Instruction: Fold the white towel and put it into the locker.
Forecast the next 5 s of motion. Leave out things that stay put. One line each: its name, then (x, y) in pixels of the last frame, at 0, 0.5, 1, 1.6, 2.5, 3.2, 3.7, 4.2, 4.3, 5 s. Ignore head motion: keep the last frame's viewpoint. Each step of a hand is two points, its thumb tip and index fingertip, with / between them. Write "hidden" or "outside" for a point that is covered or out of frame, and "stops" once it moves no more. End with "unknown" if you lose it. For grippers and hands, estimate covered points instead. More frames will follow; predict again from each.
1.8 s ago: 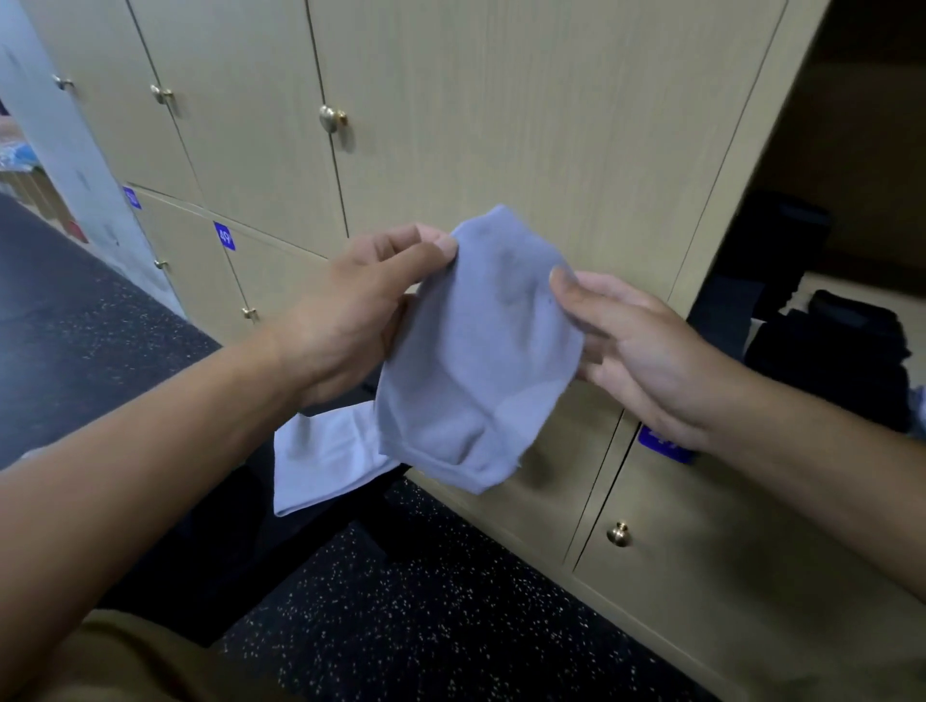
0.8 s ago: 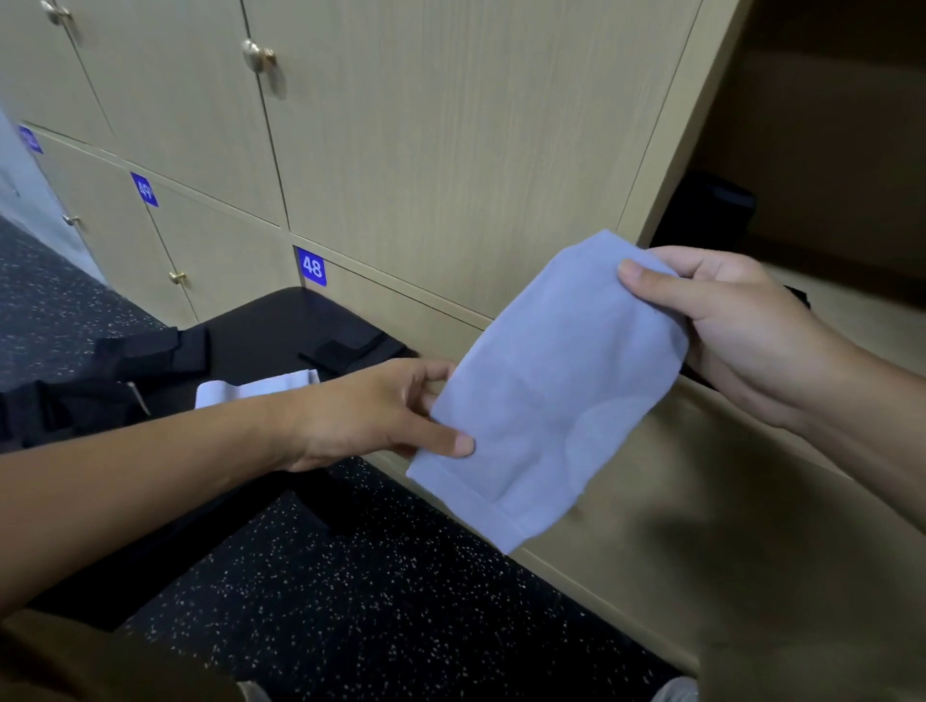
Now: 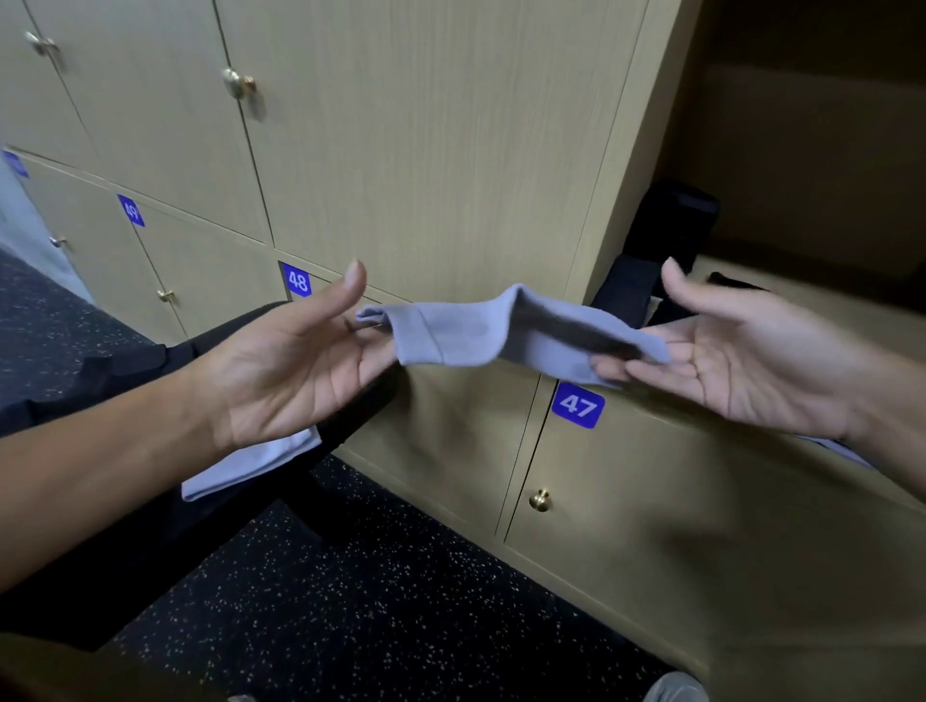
white fabric sleeve (towel): (514, 333) (486, 340) (466, 364) (560, 317) (882, 349) (882, 403) (909, 386) (845, 397) stops
left hand: (377, 259)/(440, 316) (407, 334)/(380, 346) (410, 305)/(409, 324) (563, 337)/(553, 304) (624, 377)/(641, 342) (618, 404)/(635, 365) (616, 409)/(632, 371) (605, 404)/(619, 365) (603, 405)/(618, 365) (513, 371)/(526, 335)
right hand: (657, 277)/(599, 355) (589, 344)/(612, 382) (559, 346)/(537, 351) (576, 285)/(537, 311) (894, 276)/(893, 308) (842, 352)/(831, 370) (865, 315)/(863, 340) (825, 334)/(805, 319) (798, 359)/(790, 339) (763, 300)/(761, 308)

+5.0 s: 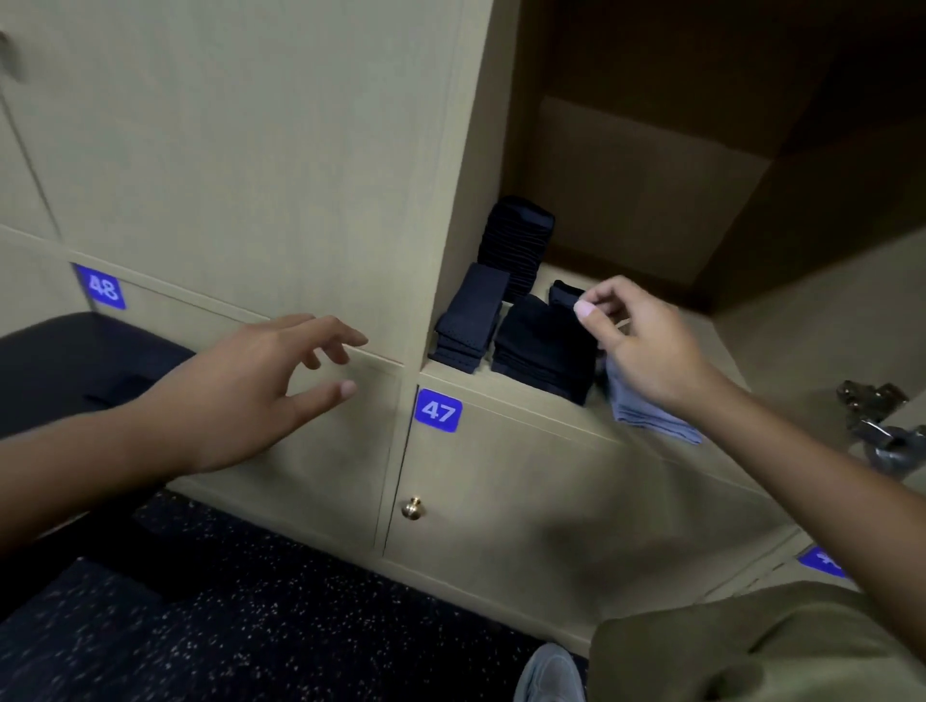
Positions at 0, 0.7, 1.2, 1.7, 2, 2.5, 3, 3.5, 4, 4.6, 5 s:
white fabric sleeve (towel): outside outside outside outside (4, 471) (279, 390) (435, 381) (500, 323) (421, 384) (492, 389) (577, 345)
left hand: (353, 385)/(371, 346) (93, 428)/(76, 404) (134, 444)/(34, 466) (106, 453)/(55, 470) (155, 393)/(137, 414) (331, 372)/(317, 382) (424, 349)/(439, 370) (412, 296)/(424, 320) (446, 334)/(435, 341) (461, 379)/(438, 368) (488, 374)/(469, 363)
right hand: (579, 306)/(580, 312) (326, 392)/(323, 396) (291, 410)/(288, 410) (289, 422)/(287, 417) (265, 404)/(255, 403) (336, 345)/(308, 381) (433, 337)/(415, 370) (533, 310)/(489, 310) (472, 374)/(469, 331) (504, 343)/(507, 345) (574, 293)/(565, 300)

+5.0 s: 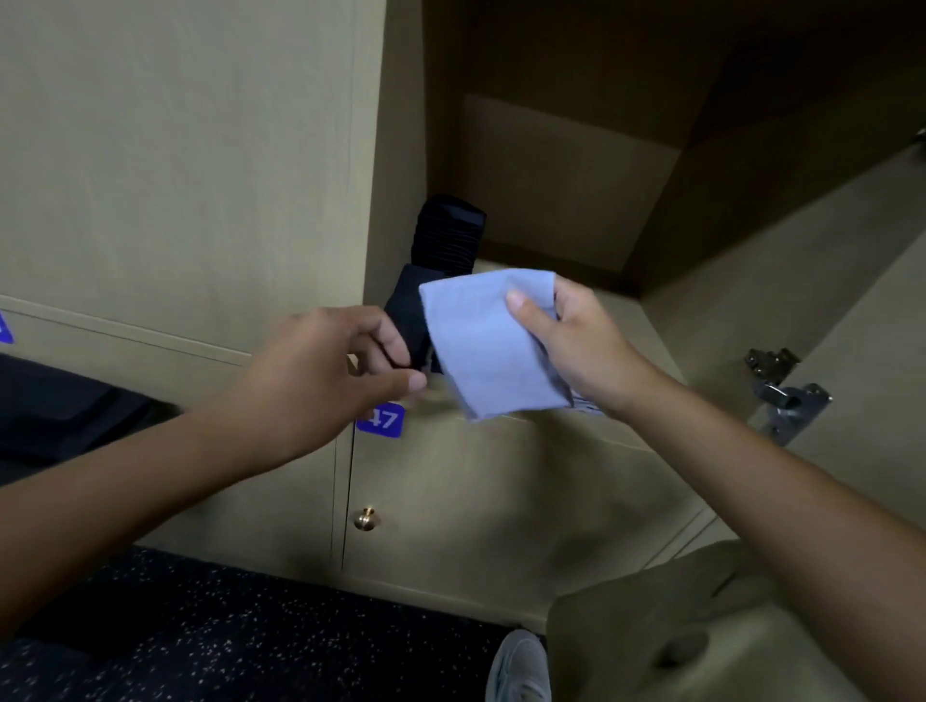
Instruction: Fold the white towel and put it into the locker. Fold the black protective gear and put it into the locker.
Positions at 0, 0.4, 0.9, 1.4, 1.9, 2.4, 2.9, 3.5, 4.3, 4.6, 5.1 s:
white fabric sleeve (towel): (495, 343) (587, 339) (591, 353) (583, 361) stops
folded black wrist wrap: (94, 426) (94, 426) (94, 426) (94, 426) (94, 426) (94, 426) (94, 426) (82, 425) (100, 411) (137, 349) (285, 345)
left hand: (424, 377)/(404, 368) (411, 412)/(397, 410) (410, 425)/(397, 423) (400, 430)/(384, 430) (367, 425)/(352, 429) (219, 390)/(201, 394) (1, 414)/outside (108, 486)/(115, 414) (87, 423)/(52, 414) (130, 357)/(102, 333) (241, 368)/(249, 357)
right hand: (504, 289)/(498, 296) (600, 307)/(595, 321) (602, 326)/(606, 338) (597, 336)/(618, 310) (592, 314)/(614, 297) (393, 343)/(389, 307) (273, 425)/(256, 380) (279, 439)/(259, 400) (292, 426)/(279, 387) (290, 386)/(280, 373) (333, 324)/(297, 336)

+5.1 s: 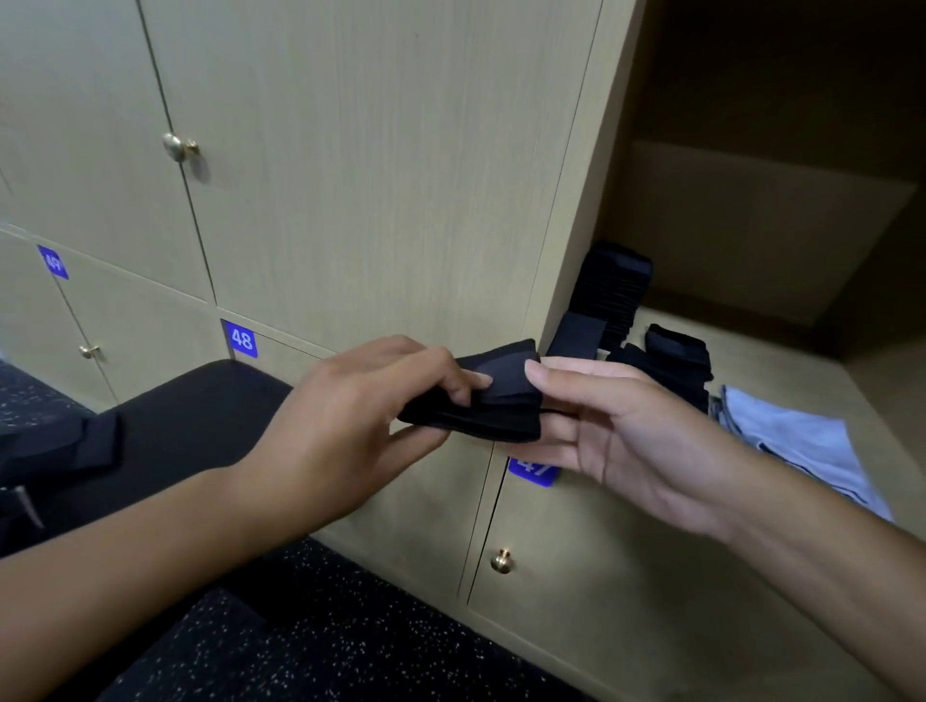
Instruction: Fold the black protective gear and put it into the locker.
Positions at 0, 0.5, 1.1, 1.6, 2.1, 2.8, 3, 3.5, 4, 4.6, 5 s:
folded black wrist wrap: (480, 394) (623, 362) (716, 324) (687, 331) (684, 338) (679, 344) (671, 342) (665, 352) (653, 374) hidden hidden
folded black wrist wrap: (61, 446) hidden hidden hidden hidden hidden hidden hidden hidden (67, 458) (88, 459)
left hand: (450, 414)/(456, 404) (527, 426)/(520, 405) (560, 425)/(543, 420) (569, 427)/(553, 424) (570, 418)/(554, 416) (567, 423)/(551, 418) (565, 423)/(546, 421) (475, 407)/(459, 405) (265, 407)/(251, 399) (84, 495)/(72, 430) (120, 492)/(110, 439)
right hand: (526, 379)/(488, 386) (663, 349)/(640, 336) (743, 321)/(746, 313) (710, 327)/(717, 318) (713, 340)/(716, 330) (700, 354)/(714, 352) (691, 351)/(712, 348) (650, 314)/(648, 318) (459, 433)/(452, 412) (321, 515)/(311, 486) (314, 523)/(306, 494)

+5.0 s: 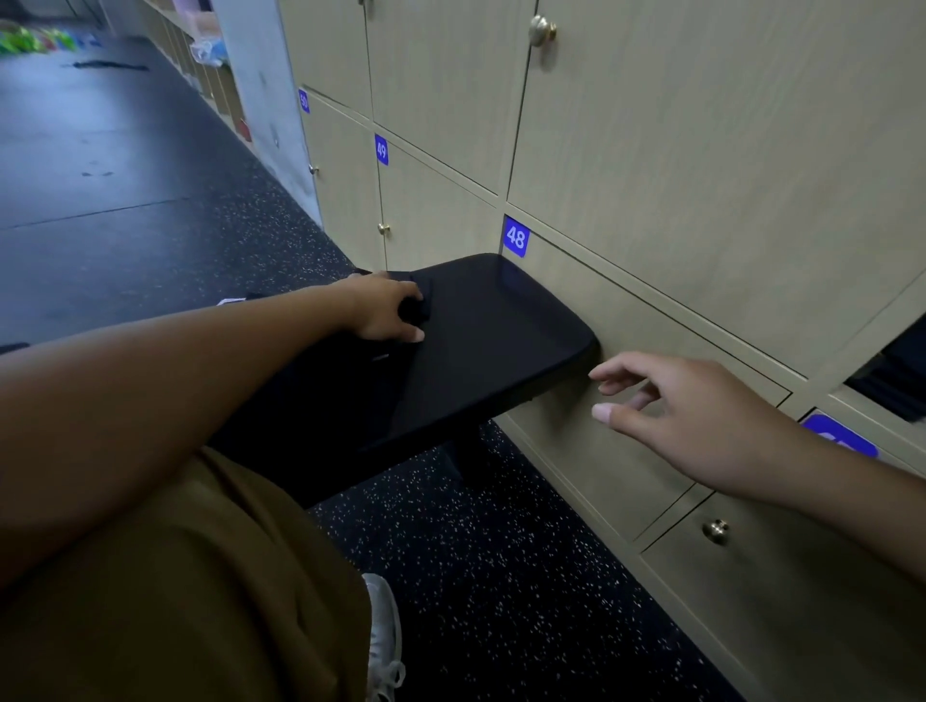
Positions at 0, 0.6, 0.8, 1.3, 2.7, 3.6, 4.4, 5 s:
folded black wrist wrap: (408, 301) (493, 351) (508, 365) (520, 368) outside outside outside outside
left hand: (426, 332)/(420, 291) (486, 395)/(494, 334) (505, 387)/(503, 347) (517, 358)/(505, 352) (905, 363)/(902, 361) (892, 391)/(885, 372) (893, 396)/(889, 376) (838, 379)/(832, 357)
right hand: (597, 405)/(588, 379) (613, 405)/(603, 378) (619, 406)/(611, 382) (641, 410)/(636, 386) outside outside outside outside

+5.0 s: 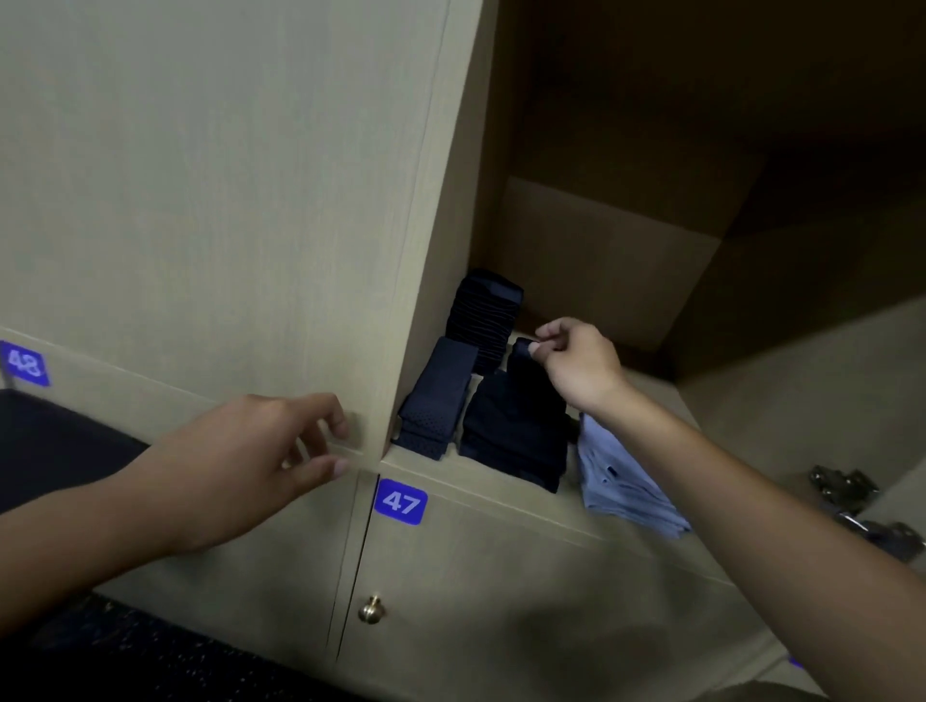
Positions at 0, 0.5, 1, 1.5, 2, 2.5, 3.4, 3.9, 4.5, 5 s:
black fabric protective sleeve: outside outside outside outside outside outside (33, 542) (116, 469) (213, 481) (188, 542)
left hand: (352, 465)/(346, 445) (164, 458)/(154, 439) outside outside outside outside (72, 490)/(105, 478) (170, 424)/(148, 429) (222, 441)/(231, 445) (194, 419)/(155, 417)
right hand: (535, 341)/(535, 335) (345, 462)/(339, 446) (178, 540)/(176, 502) (110, 563)/(113, 527) (94, 579)/(91, 545) (15, 543)/(37, 468) (165, 435)/(163, 433) (267, 389)/(282, 396) (307, 407)/(277, 420) (286, 453)/(294, 468)

